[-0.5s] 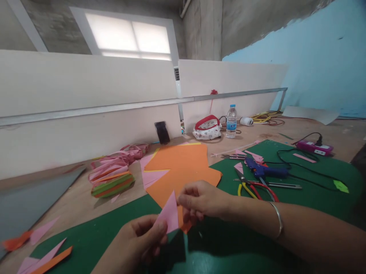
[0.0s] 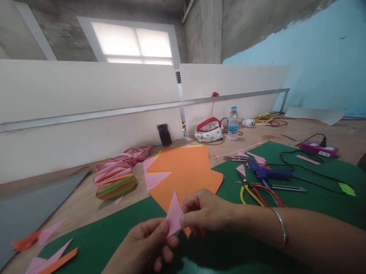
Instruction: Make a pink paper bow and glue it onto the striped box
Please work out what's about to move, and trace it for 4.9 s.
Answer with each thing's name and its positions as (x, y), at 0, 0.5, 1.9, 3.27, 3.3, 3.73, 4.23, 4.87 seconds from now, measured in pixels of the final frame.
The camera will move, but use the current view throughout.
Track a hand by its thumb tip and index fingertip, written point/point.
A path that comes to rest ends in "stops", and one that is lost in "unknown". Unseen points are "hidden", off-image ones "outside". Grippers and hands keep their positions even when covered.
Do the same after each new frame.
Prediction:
pink folded paper square: (174, 215) (173, 213) (170, 223) (173, 216) (173, 216) (172, 220) (177, 217) (178, 220)
left hand: (177, 219)/(178, 236) (178, 224)/(176, 204) (173, 217)/(169, 225) (171, 216)/(177, 223) (171, 216)/(177, 222) (165, 212)/(174, 219) (172, 225)/(174, 221) (172, 224)/(183, 215)
right hand: (182, 226)/(188, 226) (178, 210)/(184, 221) (187, 225)/(185, 225) (188, 211)/(184, 215) (188, 211)/(184, 215) (188, 211)/(175, 213) (176, 205)/(186, 218) (180, 202)/(185, 223)

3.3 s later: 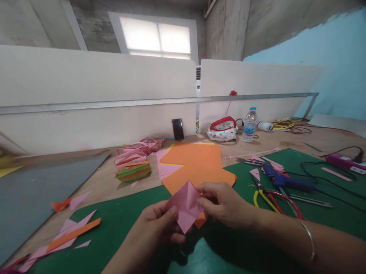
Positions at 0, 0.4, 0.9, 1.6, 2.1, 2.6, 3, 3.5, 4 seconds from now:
pink folded paper square: (186, 206) (186, 209) (192, 207) (193, 211) (185, 217) (186, 205) (186, 205) (184, 208) (188, 206)
left hand: (186, 205)/(190, 213) (180, 201)/(188, 209) (190, 213)/(189, 211) (191, 212)/(197, 206) (188, 213)/(190, 206) unknown
right hand: (201, 204)/(197, 207) (202, 204)/(189, 203) (192, 196)/(199, 210) (196, 194)/(198, 215) (195, 215)/(198, 222) (197, 208)/(197, 213) (198, 205)/(203, 215) (195, 212)/(200, 220) (197, 212)/(194, 209)

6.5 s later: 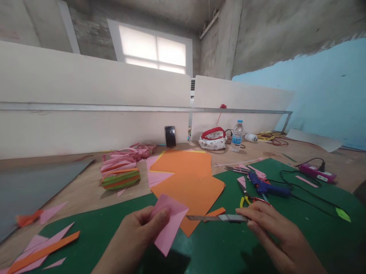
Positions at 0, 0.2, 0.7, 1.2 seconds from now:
pink folded paper square: hidden (168, 223) (170, 224) (175, 229)

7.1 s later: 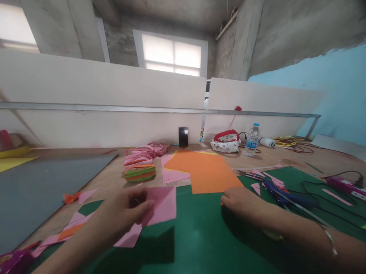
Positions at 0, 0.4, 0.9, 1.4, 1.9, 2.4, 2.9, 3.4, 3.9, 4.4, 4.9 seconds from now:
pink folded paper square: (162, 204) (194, 213) (194, 205) (195, 222) (194, 203) (201, 210) (202, 216) (194, 207) (195, 210) (192, 208) (193, 209)
left hand: (155, 204)/(145, 213) (189, 207)/(186, 216) (194, 216)/(192, 221) (197, 210)/(192, 224) (195, 204)/(193, 220) (194, 207)/(192, 223) (198, 213)/(192, 235) (191, 203)/(185, 225) unknown
right hand: (232, 201)/(229, 206) (203, 214)/(192, 202) (200, 214)/(202, 212) (199, 224)/(203, 220) (201, 211)/(199, 206) (205, 209)/(202, 204) (205, 212)/(200, 210) (196, 203)/(195, 209) (196, 215)/(194, 213) (200, 208)/(196, 211) (202, 210)/(198, 215)

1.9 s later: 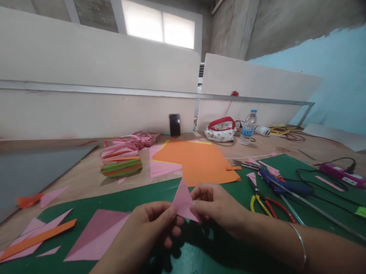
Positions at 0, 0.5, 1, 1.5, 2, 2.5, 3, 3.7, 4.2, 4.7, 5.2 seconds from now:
pink folded paper square: (184, 202) (193, 211) (194, 217) (184, 207) (186, 211) (181, 210) (182, 211) (183, 220) (179, 208) (179, 212) (181, 209)
left hand: (185, 205)/(183, 223) (184, 208)/(182, 226) (189, 214)/(182, 241) (180, 203)/(174, 229) unknown
right hand: (193, 211)/(191, 205) (197, 209)/(193, 204) (197, 213)/(192, 211) (187, 203)/(185, 209) (186, 219)/(184, 215) (190, 211)/(186, 213) (193, 211)/(189, 218) (188, 210)/(186, 213) (192, 201)/(192, 199) (187, 217)/(185, 210) (189, 216)/(192, 220)

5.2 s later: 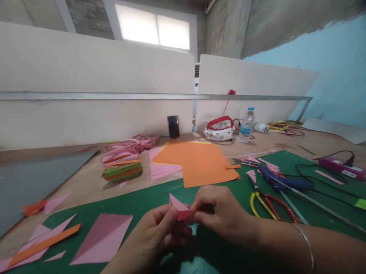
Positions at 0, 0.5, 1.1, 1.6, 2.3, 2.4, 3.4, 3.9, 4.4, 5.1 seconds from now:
pink folded paper square: (181, 209) (186, 217) (187, 225) (188, 221) (190, 223) (190, 223) (176, 224) (182, 234) (178, 233) (195, 217)
left hand: (184, 204)/(190, 220) (185, 209)/(190, 219) (182, 214)/(182, 213) (189, 218)/(186, 231) (192, 221)/(187, 239) (194, 223)/(188, 240) (193, 220)/(181, 233) (174, 201)/(165, 209) (183, 209)/(180, 233) (195, 220)/(187, 255)
right hand: (189, 215)/(193, 220) (195, 217)/(192, 210) (201, 212)/(187, 212) (191, 196)/(189, 205) (191, 204)/(192, 211) (190, 203)/(191, 211) (194, 228)/(194, 240) (200, 229)/(202, 237) (191, 230)/(197, 238) (194, 192)/(198, 200)

